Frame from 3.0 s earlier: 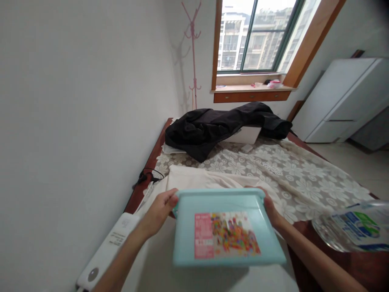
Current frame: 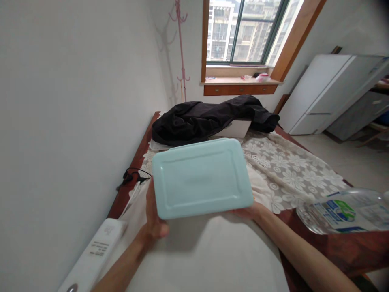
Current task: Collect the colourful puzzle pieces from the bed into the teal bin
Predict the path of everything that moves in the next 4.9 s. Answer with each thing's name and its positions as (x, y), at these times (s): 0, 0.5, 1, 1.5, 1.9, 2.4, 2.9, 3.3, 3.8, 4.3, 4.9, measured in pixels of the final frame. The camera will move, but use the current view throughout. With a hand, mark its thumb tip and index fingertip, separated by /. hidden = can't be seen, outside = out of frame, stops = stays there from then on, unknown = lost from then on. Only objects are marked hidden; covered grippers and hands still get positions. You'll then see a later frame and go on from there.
teal plastic bin: (202, 178) (216, 158) (216, 158) (217, 159) (231, 155) (248, 221) (211, 245) (216, 230) (219, 218) (217, 218) (213, 219)
blue and yellow puzzle pieces: hidden hidden hidden hidden hidden hidden hidden hidden (246, 167) (238, 177) (253, 192)
left hand: (167, 227)/(157, 178) (175, 185)/(171, 179) (178, 194)/(180, 194) (210, 234)/(226, 228) (207, 216)/(220, 216) (209, 217)/(219, 218) (179, 219)/(203, 206) (181, 216)/(193, 209) (181, 217)/(197, 208) stops
right hand: (225, 192)/(211, 194) (225, 199)/(208, 187) (228, 201)/(220, 197) (227, 183)/(224, 185) (265, 176)/(265, 180) unknown

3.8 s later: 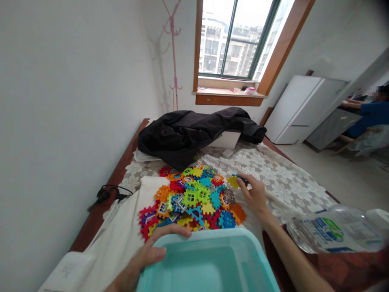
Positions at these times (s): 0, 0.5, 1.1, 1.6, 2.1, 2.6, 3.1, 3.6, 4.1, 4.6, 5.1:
teal plastic bin: (207, 263) (204, 262) (199, 264) (204, 264) (201, 268) (198, 271) (199, 266) (197, 271) (199, 268) (198, 266) (195, 267)
blue and yellow puzzle pieces: (237, 182) (230, 193) (246, 214) (175, 283) stops
orange, red and teal puzzle pieces: hidden hidden (225, 203) (229, 200) (228, 195) (237, 185) outside stops
teal and yellow puzzle pieces: hidden hidden hidden hidden hidden (219, 203) (219, 203) (223, 204) (211, 215) (213, 218) (236, 208)
right hand: (237, 180)/(234, 178) (228, 205)/(228, 194) (246, 214)/(236, 202) (227, 206)/(222, 190) (225, 198)/(227, 192) (240, 184)/(243, 179) (225, 199)/(220, 190) (222, 203)/(219, 192) (209, 220)/(205, 205) (211, 225)/(205, 210) (245, 209)/(235, 192)

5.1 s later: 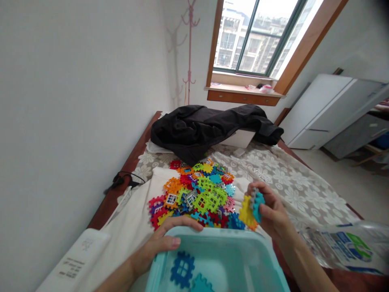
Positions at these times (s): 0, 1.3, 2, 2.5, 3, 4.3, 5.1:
teal plastic bin: (216, 262) (215, 269) (215, 270) (215, 269) (210, 273) (217, 269) (218, 264)
blue, orange and red puzzle pieces: (236, 221) (251, 201) (245, 216) (241, 217) (186, 274) stops
green and grey puzzle pieces: hidden hidden hidden (214, 201) (214, 201) (232, 198) (216, 267)
left hand: (180, 243)/(197, 229) (179, 245)/(196, 233) (180, 246)/(197, 233) (180, 244)/(197, 233) (182, 251)/(203, 239) (182, 243)/(197, 234) (181, 242)/(196, 232)
right hand: (260, 210)/(249, 191) (245, 200)/(241, 191) (239, 222)/(230, 204) (237, 222)/(232, 208) unknown

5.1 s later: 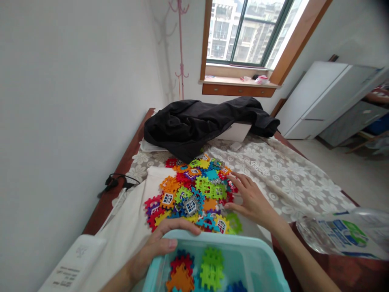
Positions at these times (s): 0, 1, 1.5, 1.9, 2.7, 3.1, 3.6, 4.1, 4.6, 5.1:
teal plastic bin: (215, 264) (215, 266) (216, 266) (215, 264) (218, 265) (210, 275) (211, 278) (211, 277) (210, 272) (213, 271)
red and grey puzzle pieces: hidden (221, 200) (223, 202) (225, 206) (231, 287) stops
purple, green and teal puzzle pieces: hidden hidden hidden hidden hidden hidden (214, 211) (216, 219) (215, 219) (217, 215)
left hand: (177, 245)/(193, 233) (176, 245)/(192, 233) (176, 246)/(192, 233) (176, 246)/(192, 233) (176, 247)/(192, 233) (176, 266)/(193, 252) (178, 265)/(195, 252) (178, 264)/(195, 250) (174, 252)/(187, 239) (174, 245)/(181, 233)
right hand: (225, 203)/(224, 180) (220, 201)/(212, 189) (216, 207)/(215, 187) (219, 209)/(219, 201) (275, 275)/(241, 247) (208, 239)/(204, 200) (212, 224)/(209, 204) (212, 237)/(203, 215) (213, 242)/(202, 210) (214, 232)/(204, 209)

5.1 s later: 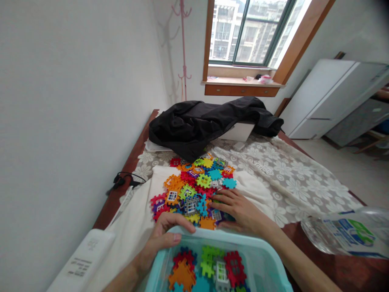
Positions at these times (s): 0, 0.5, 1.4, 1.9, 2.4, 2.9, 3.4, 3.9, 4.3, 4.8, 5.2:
purple, green and teal puzzle pieces: (221, 213) (221, 205) (227, 207) (250, 208) (237, 259) (184, 264) stops
red and pink puzzle pieces: hidden hidden hidden (232, 199) (232, 199) (232, 197) (231, 202) (227, 198) (217, 204) (219, 204) (222, 204)
right hand: (218, 229)/(208, 206) (222, 213)/(216, 206) (225, 212)/(219, 207) (245, 185)/(248, 199) (328, 281)/(264, 253) (229, 208)/(228, 196) (229, 207)/(228, 202) (223, 207)/(226, 203) (214, 219)/(210, 202) (218, 213)/(213, 200) (218, 211)/(216, 200)

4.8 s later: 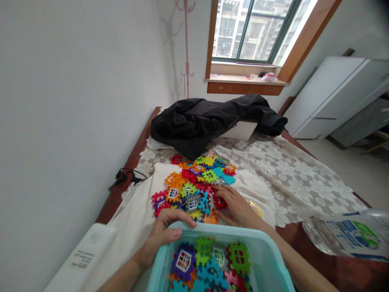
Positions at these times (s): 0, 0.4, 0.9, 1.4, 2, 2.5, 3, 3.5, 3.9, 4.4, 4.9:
teal plastic bin: (219, 260) (220, 261) (220, 262) (220, 261) (220, 262) (218, 259) (217, 264) (212, 266) stops
red and pink puzzle pieces: (219, 202) (223, 203) (221, 204) (226, 202) (227, 193) outside stops
teal and green puzzle pieces: (240, 215) (240, 215) (240, 215) (240, 215) (240, 215) (240, 215) (245, 219) (239, 214) (236, 216) (235, 210) (234, 201)
left hand: (181, 232)/(187, 224) (181, 233)/(187, 224) (179, 233)/(187, 224) (179, 233)/(187, 224) (179, 233)/(187, 224) (180, 233)/(188, 224) (182, 236)/(191, 226) (183, 240)/(195, 230) stops
right hand: (218, 211)/(214, 198) (219, 209)/(217, 198) (219, 210)/(211, 196) (222, 208)/(218, 197) (227, 194)/(222, 188) (281, 267)/(246, 226) (253, 222)/(243, 208) (240, 218)/(229, 206) (236, 227)/(229, 220) (232, 210)/(225, 204) (237, 210)/(223, 195)

